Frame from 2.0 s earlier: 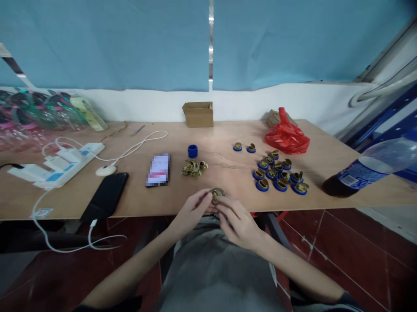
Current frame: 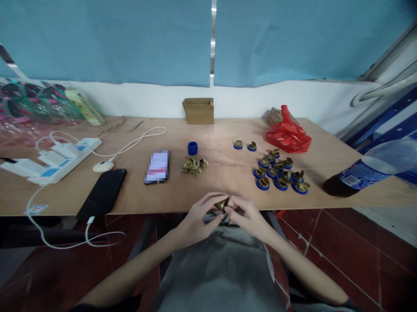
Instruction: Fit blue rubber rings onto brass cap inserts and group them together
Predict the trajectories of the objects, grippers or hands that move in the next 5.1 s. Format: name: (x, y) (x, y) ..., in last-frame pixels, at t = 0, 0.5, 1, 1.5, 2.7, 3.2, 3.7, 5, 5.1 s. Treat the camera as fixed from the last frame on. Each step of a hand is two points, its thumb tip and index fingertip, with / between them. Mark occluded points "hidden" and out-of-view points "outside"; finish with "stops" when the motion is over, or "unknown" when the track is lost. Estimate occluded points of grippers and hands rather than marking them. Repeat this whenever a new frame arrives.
brass cap insert: (221, 205) (216, 198) (202, 188) (203, 188) (212, 150) (205, 154) (201, 155) stops
left hand: (221, 214)/(229, 197) (217, 205)/(219, 192) (208, 194)/(205, 184) (206, 193)/(206, 184) (199, 188)/(200, 187) stops
right hand: (223, 207)/(233, 216) (228, 201)/(232, 216) (224, 151)/(223, 153) (216, 164)/(215, 164) (207, 155)/(208, 152) (199, 158)/(201, 157) (199, 161)/(200, 160) stops

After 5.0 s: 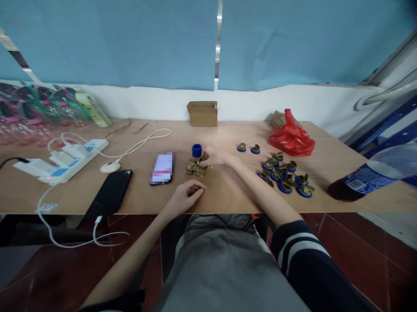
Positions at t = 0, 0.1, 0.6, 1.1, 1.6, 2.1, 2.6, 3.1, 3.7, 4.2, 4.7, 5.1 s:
brass cap insert: (270, 183) (270, 183) (270, 183) (270, 183) (267, 183) (265, 183) (262, 183) (222, 206) (223, 210) (224, 213) stops
blue rubber ring: hidden hidden hidden hidden hidden hidden (261, 188) (219, 205) (221, 205) (222, 207) stops
left hand: (203, 189)/(205, 189) (203, 190)/(205, 190) (203, 190)/(204, 189) (203, 190)/(204, 190) (203, 190)/(204, 190) (203, 189)/(204, 190) (205, 192)/(207, 193) (228, 210)/(232, 201) (225, 216)/(224, 207) (225, 222)/(226, 209) (228, 230)/(232, 205) (225, 224)/(227, 205)
right hand: (201, 164)/(205, 164) (202, 164)/(205, 164) (203, 165)/(203, 163) (203, 167)/(202, 164) (217, 155)/(218, 154) (261, 179)/(260, 177) (266, 182)/(260, 179) (232, 219)/(223, 211) (229, 214)/(227, 202) (232, 214)/(227, 205) (232, 210)/(231, 210) (231, 211)/(230, 212)

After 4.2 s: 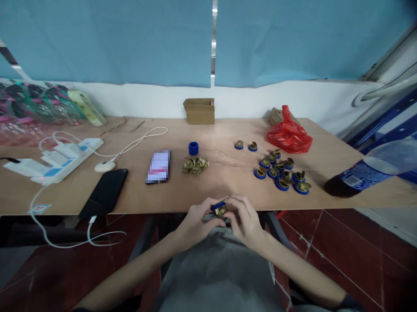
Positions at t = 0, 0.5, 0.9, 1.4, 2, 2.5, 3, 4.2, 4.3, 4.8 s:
brass cap insert: (220, 211) (222, 214) (221, 214) (218, 203) (225, 199) (226, 196) (229, 197) (229, 196) (229, 196) (226, 200)
blue rubber ring: (218, 205) (220, 209) (219, 208) (218, 206) (219, 202) (212, 195) (206, 189) (193, 143) stops
left hand: (222, 220)/(223, 207) (225, 227)/(229, 203) (222, 222)/(223, 203) (220, 213)/(221, 200) (213, 201)/(222, 190) (216, 203)/(215, 185) (207, 194)/(206, 182) (196, 147)/(192, 137) (196, 147)/(192, 136) (219, 197)/(225, 188)
right hand: (229, 212)/(224, 203) (229, 208)/(227, 208) (228, 209)/(226, 210) (226, 211)/(222, 210) (227, 204)/(228, 208) (229, 203)/(231, 207) (226, 202)/(232, 206) (226, 202)/(232, 206) (226, 201)/(231, 205) (223, 206)/(232, 209)

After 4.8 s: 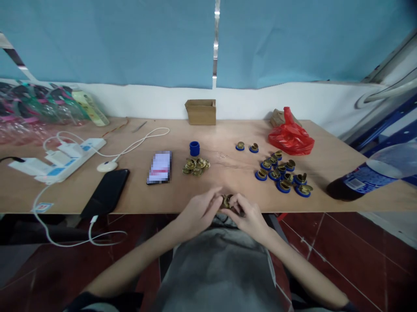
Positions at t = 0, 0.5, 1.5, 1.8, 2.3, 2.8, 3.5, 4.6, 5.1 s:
brass cap insert: (227, 201) (224, 209) (220, 204) (203, 188) (200, 190) (205, 186) (206, 175) (205, 171) (205, 171)
left hand: (220, 198)/(225, 189) (221, 207)/(229, 201) (219, 210)/(225, 197) (206, 194)/(205, 181) (204, 193)/(203, 185) (207, 196)/(208, 182) (204, 192)/(204, 185) (203, 192)/(204, 189) (203, 192)/(204, 188)
right hand: (223, 208)/(232, 211) (219, 218)/(225, 222) (228, 210)/(233, 220) (229, 176)/(233, 179) (227, 157)/(224, 154) (206, 191)/(207, 187) (209, 177)/(209, 178) (208, 174)/(208, 173) (208, 174)/(208, 172)

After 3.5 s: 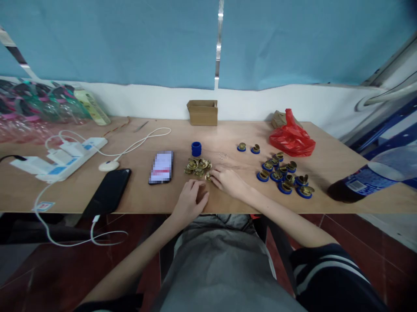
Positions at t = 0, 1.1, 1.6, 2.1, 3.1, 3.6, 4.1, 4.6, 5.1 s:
brass cap insert: (264, 174) (264, 174) (264, 174) (264, 174) (226, 202) (218, 198) (222, 209) stops
blue rubber ring: (263, 178) (263, 178) (263, 178) (263, 178) (224, 205) (218, 194) (220, 202) stops
left hand: (205, 192)/(206, 185) (205, 193)/(205, 189) (205, 192)/(206, 189) (205, 192)/(206, 190) (222, 203)/(225, 197) (217, 200)/(218, 190) (224, 215)/(224, 197) (224, 217)/(224, 199) (226, 221)/(226, 199)
right hand: (211, 177)/(211, 178) (210, 174)/(210, 173) (210, 175)/(210, 173) (224, 168)/(223, 162) (231, 195)/(232, 199) (225, 213)/(217, 208) (227, 206)/(226, 198) stops

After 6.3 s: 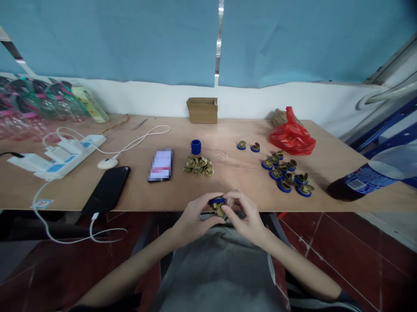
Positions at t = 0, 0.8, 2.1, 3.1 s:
brass cap insert: (220, 208) (217, 201) (222, 198) (232, 189)
blue rubber ring: (217, 201) (217, 204) (217, 200) (205, 192)
left hand: (222, 218)/(225, 197) (219, 213)/(222, 197) (221, 210)/(217, 195) (211, 198)/(205, 183)
right hand: (225, 207)/(223, 200) (225, 208)/(223, 209) (225, 202)/(228, 205) (234, 193)/(237, 197)

